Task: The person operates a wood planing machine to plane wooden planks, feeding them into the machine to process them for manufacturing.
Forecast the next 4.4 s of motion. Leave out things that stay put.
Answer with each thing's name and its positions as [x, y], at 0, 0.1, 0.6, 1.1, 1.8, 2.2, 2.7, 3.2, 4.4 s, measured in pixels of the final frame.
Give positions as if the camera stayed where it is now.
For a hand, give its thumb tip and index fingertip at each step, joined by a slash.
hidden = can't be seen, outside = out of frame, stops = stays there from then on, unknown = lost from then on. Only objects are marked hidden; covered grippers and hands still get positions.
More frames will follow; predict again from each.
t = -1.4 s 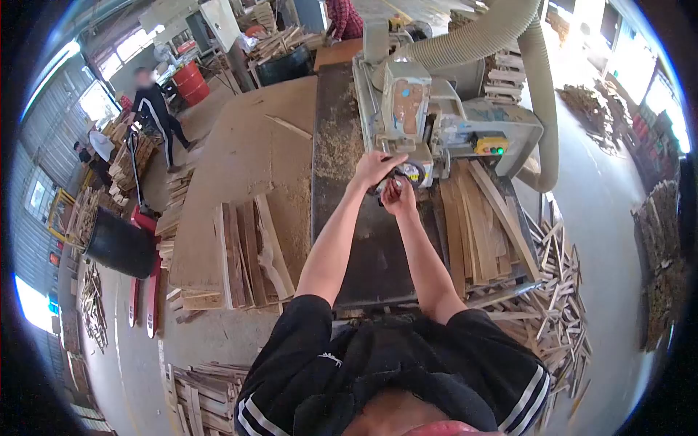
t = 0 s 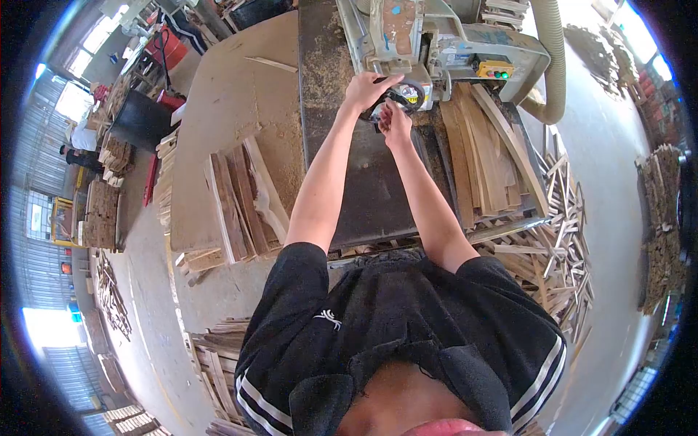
left hand: [401, 80]/[387, 90] [401, 80]/[387, 89] [402, 79]/[386, 90] [402, 81]/[385, 89] [400, 80]/[388, 86] [422, 92]/[386, 86] [424, 85]/[395, 83] [415, 79]/[394, 80] [420, 93]/[402, 86]
right hand: [388, 99]/[387, 105] [389, 99]/[387, 105] [388, 98]/[386, 104] [389, 98]/[385, 104] [398, 103]/[382, 113] [487, 101]/[477, 103] [498, 81]/[498, 81] [483, 80]/[488, 75] [434, 99]/[427, 102]

